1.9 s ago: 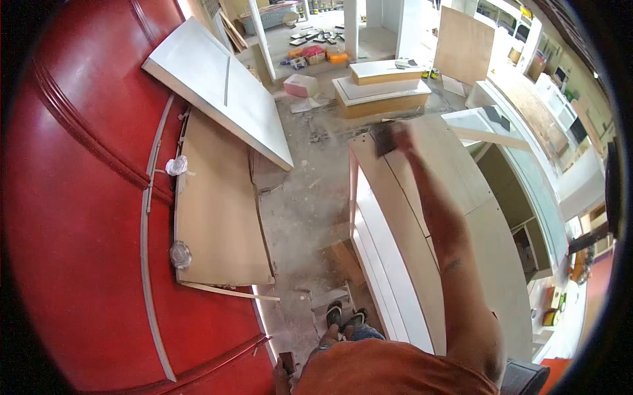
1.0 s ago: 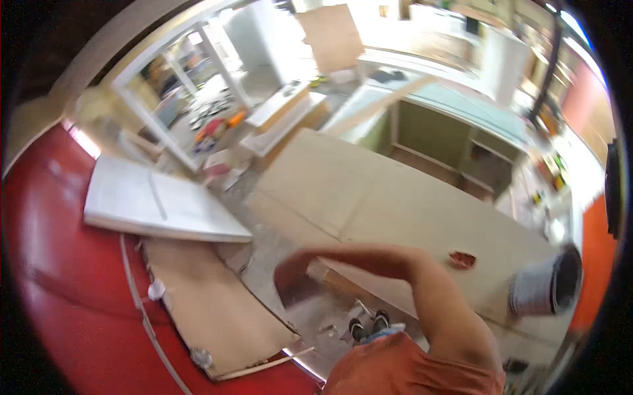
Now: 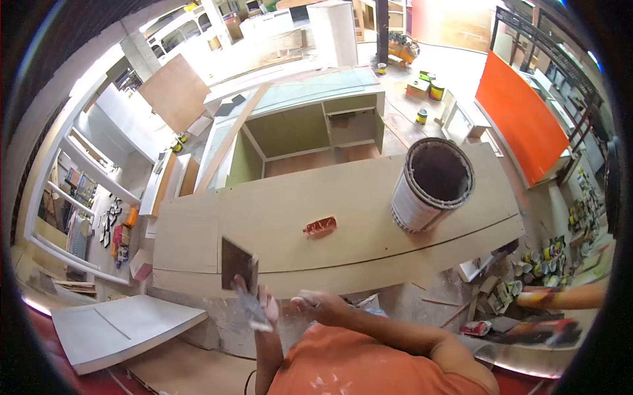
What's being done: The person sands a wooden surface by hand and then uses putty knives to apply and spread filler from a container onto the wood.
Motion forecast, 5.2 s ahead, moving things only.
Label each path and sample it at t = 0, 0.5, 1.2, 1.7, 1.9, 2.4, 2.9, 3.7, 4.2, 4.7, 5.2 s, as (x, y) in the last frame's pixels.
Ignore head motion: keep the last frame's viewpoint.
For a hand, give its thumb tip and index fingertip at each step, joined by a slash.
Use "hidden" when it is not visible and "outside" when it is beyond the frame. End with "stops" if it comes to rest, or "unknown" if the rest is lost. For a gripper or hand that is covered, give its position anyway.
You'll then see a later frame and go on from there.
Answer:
wide dark metal putty scraper: (237, 265) (298, 267) (347, 305) (344, 323) (345, 321) (322, 307) (298, 303) (302, 287) (302, 290) (299, 290) (316, 264)
smaller shiny metal putty scraper: (251, 305) (316, 307) (411, 284) (400, 294) (395, 288) (375, 289) (446, 255) (443, 204) (439, 171) (442, 163) (458, 159)
left hand: (243, 291)/(240, 274) (307, 294)/(299, 278) (336, 311)/(335, 290) (332, 303)/(343, 302) (329, 304)/(342, 305) (301, 291)/(318, 292) (279, 278)/(289, 281) (287, 267)/(286, 265) (291, 271)/(288, 267) (286, 271)/(284, 268) (300, 258)/(310, 251)
right hand: (292, 307)/(300, 304) (327, 327)/(326, 308) (419, 294)/(416, 288) (404, 308)/(419, 287) (410, 307)/(402, 293) (399, 291)/(386, 300) (465, 247)/(465, 245) (441, 184)/(441, 181) (454, 173)/(451, 168) (464, 165)/(455, 154) (482, 176)/(479, 163)

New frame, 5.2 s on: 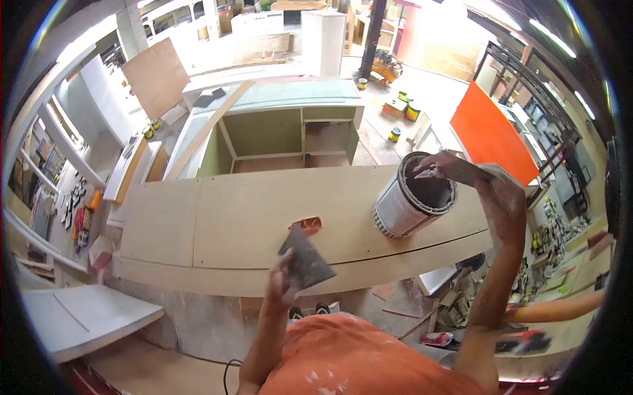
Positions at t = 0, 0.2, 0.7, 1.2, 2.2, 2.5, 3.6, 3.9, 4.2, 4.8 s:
wide dark metal putty scraper: (306, 261) (341, 262) (322, 284) (323, 305) (303, 292) (293, 296) (267, 329) (265, 319) (281, 305) (272, 285)
smaller shiny metal putty scraper: (457, 169) (433, 230) (343, 280) (362, 254) (353, 276) (331, 271) (281, 280) (289, 285) (284, 285) (316, 231)
left hand: (290, 254)/(300, 248) (315, 251)/(331, 246) (294, 263)/(321, 259) (300, 283)/(324, 275) (281, 279)/(296, 271) (270, 280)/(285, 273) (248, 315)/(266, 314) (247, 309)/(262, 306) (256, 293)/(272, 289) (250, 277)/(261, 271)
right hand: (476, 184)/(473, 174) (449, 242)/(447, 229) (353, 298)/(346, 290) (375, 273)/(365, 266) (342, 289)/(347, 272) (333, 285)/(330, 274) (294, 288)/(285, 276) (303, 291)/(286, 283) (297, 306)/(278, 290) (329, 237)/(316, 229)

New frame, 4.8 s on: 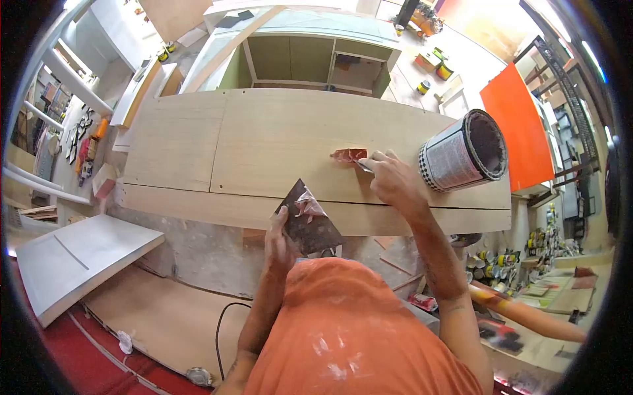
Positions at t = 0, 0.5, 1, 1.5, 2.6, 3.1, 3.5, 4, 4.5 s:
wide dark metal putty scraper: (309, 220) (307, 220) (308, 220) (308, 221) (308, 221) (310, 221) (316, 222) (337, 239) (317, 218)
smaller shiny metal putty scraper: (367, 164) (367, 169) (369, 174) (367, 175) (374, 169) (374, 170) (379, 178) (378, 187) (382, 187)
left hand: (284, 208)/(297, 202) (284, 207)/(296, 202) (286, 208)/(296, 202) (286, 208)/(296, 202) (288, 208)/(296, 203) (289, 208)/(297, 203) (291, 206)/(306, 201) (315, 217)/(336, 214) (296, 204)/(305, 198)
right hand: (382, 174)/(367, 162) (383, 176)/(366, 164) (387, 181)/(368, 168) (382, 181)/(366, 169) (389, 179)/(372, 170) (391, 177)/(377, 172) (389, 193)/(369, 176) (397, 215)/(369, 203) (392, 195)/(384, 180)

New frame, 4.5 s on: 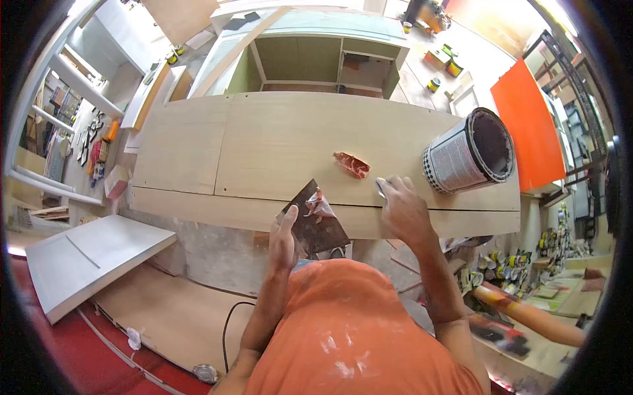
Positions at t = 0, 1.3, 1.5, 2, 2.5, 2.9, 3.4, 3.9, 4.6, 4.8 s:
wide dark metal putty scraper: (315, 221) (339, 232) (338, 236) (352, 212) (358, 227) (362, 234) (367, 224) (361, 228) (366, 240) (375, 236)
smaller shiny metal putty scraper: (382, 191) (372, 196) (388, 197) (390, 213) (427, 222) (425, 192) (430, 218) (417, 215) (391, 214) (423, 192)
left hand: (295, 208)/(304, 202) (322, 212)/(338, 205) (312, 215)/(333, 211) (341, 209)/(348, 206) (334, 205)/(347, 205) (341, 206)/(354, 197) (355, 208)/(362, 200) (345, 209)/(354, 206) (345, 211)/(368, 202) (352, 215)/(369, 206)
right hand: (392, 198)/(384, 183) (385, 227)/(364, 212) (406, 212)/(393, 196) (400, 215)/(397, 206) (441, 237)/(459, 204) (423, 221)/(421, 199) (435, 249)/(422, 234) (429, 246)/(411, 230) (394, 244)/(392, 225) (427, 221)/(421, 198)

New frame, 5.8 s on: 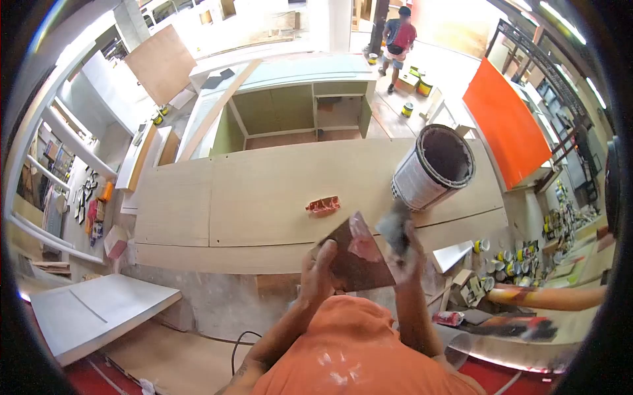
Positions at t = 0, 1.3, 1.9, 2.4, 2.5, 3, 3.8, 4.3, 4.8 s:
wide dark metal putty scraper: (354, 257) (332, 238) (333, 243) (332, 252) (334, 255) (329, 264) (311, 254) (297, 272) (285, 268)
smaller shiny metal putty scraper: (395, 229) (360, 272) (380, 234) (368, 241) (377, 240) (351, 239) (348, 217) (304, 253) (310, 243)
left hand: (326, 241)/(338, 233) (318, 226)/(338, 220) (318, 231)/(328, 222) (317, 241)/(328, 234) (317, 244)/(323, 236) (308, 246)/(322, 232) (300, 257)/(303, 244) (270, 256)/(287, 247) (268, 257)/(281, 252)
right hand: (407, 234)/(398, 227) (378, 303)/(376, 289) (397, 267)/(379, 259) (388, 277)/(367, 265) (391, 280)/(369, 269) (356, 268)/(348, 259) (359, 217)/(358, 207) (311, 278)/(300, 266) (333, 279)/(312, 271)

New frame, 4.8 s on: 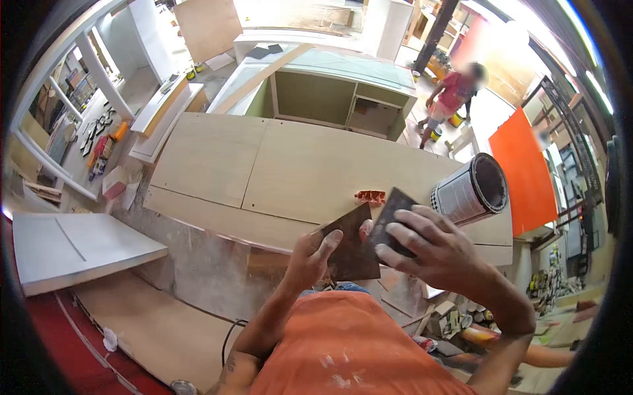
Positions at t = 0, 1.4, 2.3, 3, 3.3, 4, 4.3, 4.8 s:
wide dark metal putty scraper: (347, 245) (403, 248) (407, 268) (363, 275) (348, 279) (334, 280) (347, 295) (363, 263)
smaller shiny metal putty scraper: (393, 222) (443, 239) (441, 237) (421, 259) (388, 285) (385, 300) (393, 263) (403, 259)
left hand: (336, 230)/(344, 228) (394, 233)/(398, 227) (405, 267)/(398, 262) (347, 263)/(354, 255) (343, 270)/(347, 265) (328, 271)/(331, 263) (330, 275)/(345, 267) (351, 264)/(351, 257)
right hand: (405, 261)/(390, 250) (444, 272)/(440, 261) (453, 240)/(447, 228) (419, 285)/(416, 274) (405, 309)/(393, 301) (392, 328)/(382, 318) (392, 288)/(391, 275) (412, 260)/(406, 249)

